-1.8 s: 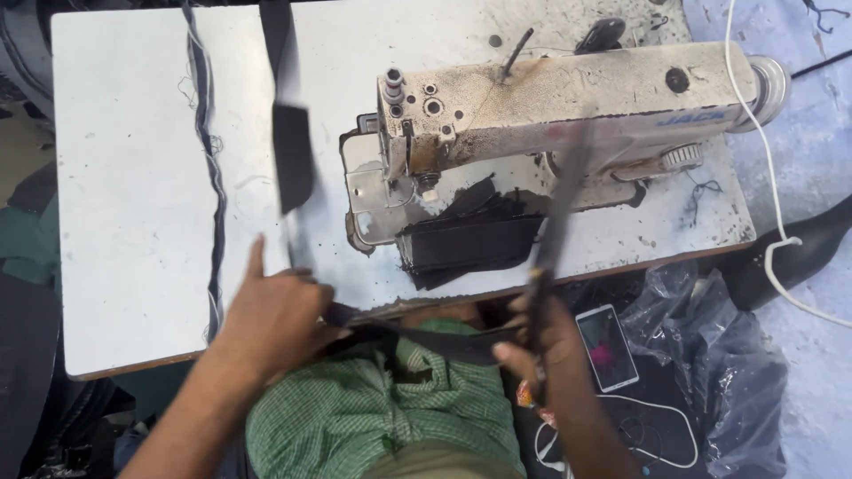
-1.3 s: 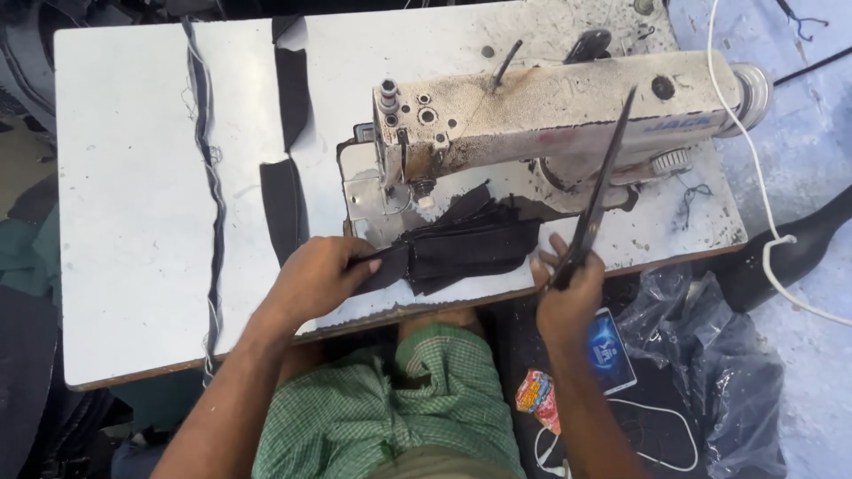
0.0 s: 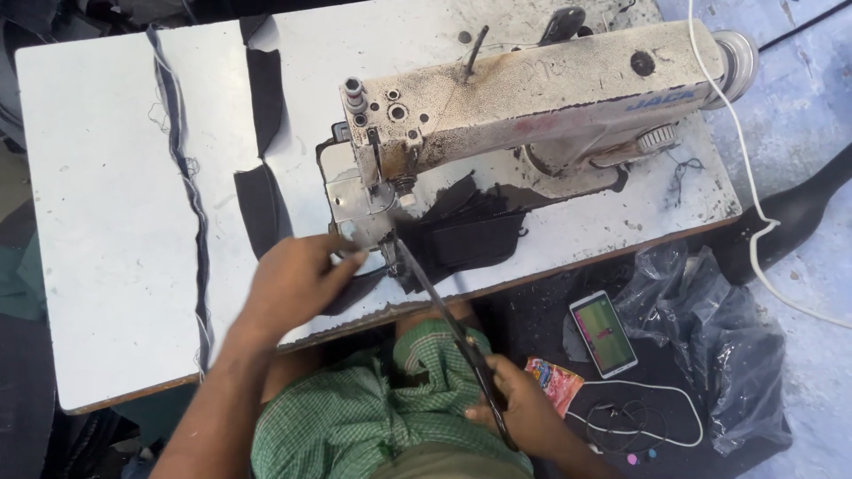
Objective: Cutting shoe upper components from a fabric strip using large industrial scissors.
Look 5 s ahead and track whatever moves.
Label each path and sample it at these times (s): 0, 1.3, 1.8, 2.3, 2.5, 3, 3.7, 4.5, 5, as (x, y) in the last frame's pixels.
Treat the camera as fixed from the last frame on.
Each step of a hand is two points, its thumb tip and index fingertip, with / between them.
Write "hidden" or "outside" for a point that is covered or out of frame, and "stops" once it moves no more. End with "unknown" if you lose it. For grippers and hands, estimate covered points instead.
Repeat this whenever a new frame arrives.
large black-handled scissors: (455, 330) (530, 237) (516, 196) (518, 256) (459, 283) (580, 231) (531, 266) (442, 317) (584, 207)
strip of linked black fabric pieces: (264, 206) (320, 222) (300, 181) (284, 204) (312, 219) (294, 218) (301, 177) (291, 191) (293, 179)
left hand: (363, 256)/(354, 257) (399, 347)/(412, 344) (413, 242)/(414, 234) (387, 283)/(372, 272) (417, 313)/(406, 304) (361, 352)/(352, 339) (363, 263)/(358, 258) (373, 322)/(366, 322) (360, 336)/(358, 315)
right hand: (465, 413)/(465, 367) (473, 297)/(497, 265) (477, 231)/(514, 220) (487, 290)/(487, 286) (429, 350)/(443, 311) (501, 299)/(536, 267) (505, 304)/(521, 283) (441, 399)/(446, 361) (517, 273)/(544, 240)

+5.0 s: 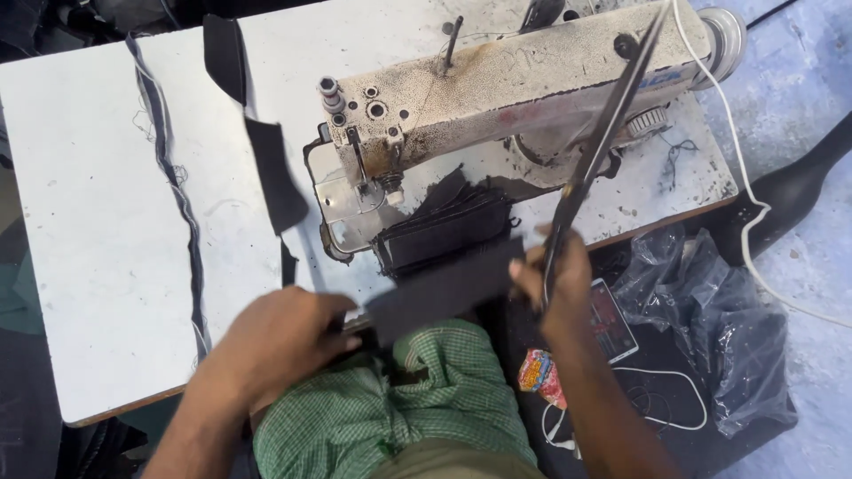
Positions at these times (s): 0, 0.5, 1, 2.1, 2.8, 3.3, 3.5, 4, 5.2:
large black-handled scissors: (572, 197) (542, 246) (431, 332) (572, 170) (451, 345) (525, 307) (560, 252) (522, 167) (531, 190)
strip of linked black fabric pieces: (277, 186) (281, 180) (283, 180) (270, 182) (265, 184) (267, 201) (258, 178) (263, 215) (263, 215)
left hand: (353, 338)/(350, 318) (353, 261)/(346, 262) (355, 266)/(350, 265) (343, 277)/(337, 280) (344, 268)/(343, 262) (333, 307)/(323, 314) (367, 354)/(368, 364) (374, 347)/(371, 334) (411, 299)/(387, 231)
right hand: (509, 267)/(535, 233) (507, 303)/(528, 279) (468, 396)/(445, 379) (518, 215)/(551, 196) (480, 416)/(456, 378) (520, 377)/(519, 347) (546, 305)/(563, 293) (522, 214)/(543, 180) (434, 295)/(423, 231)

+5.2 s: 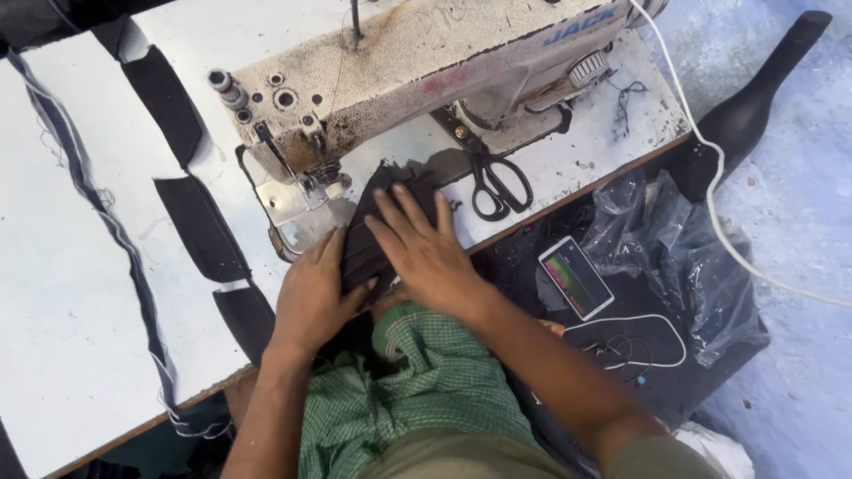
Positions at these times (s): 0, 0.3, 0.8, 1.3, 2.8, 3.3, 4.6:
stack of cut black fabric pieces: (390, 226) (391, 227) (408, 248) (391, 276) (347, 349) (355, 335) (291, 351)
left hand: (372, 290)/(334, 224) (385, 274)/(341, 209) (400, 301)/(366, 248) (381, 333)/(351, 288) (310, 332)/(326, 319) (259, 331)/(286, 314) (219, 401)/(273, 333)
right hand: (396, 281)/(372, 218) (418, 302)/(413, 288) (405, 293)/(395, 283) (393, 308)/(399, 278) (367, 412)/(342, 341) (379, 364)/(362, 324) (318, 402)/(293, 327)

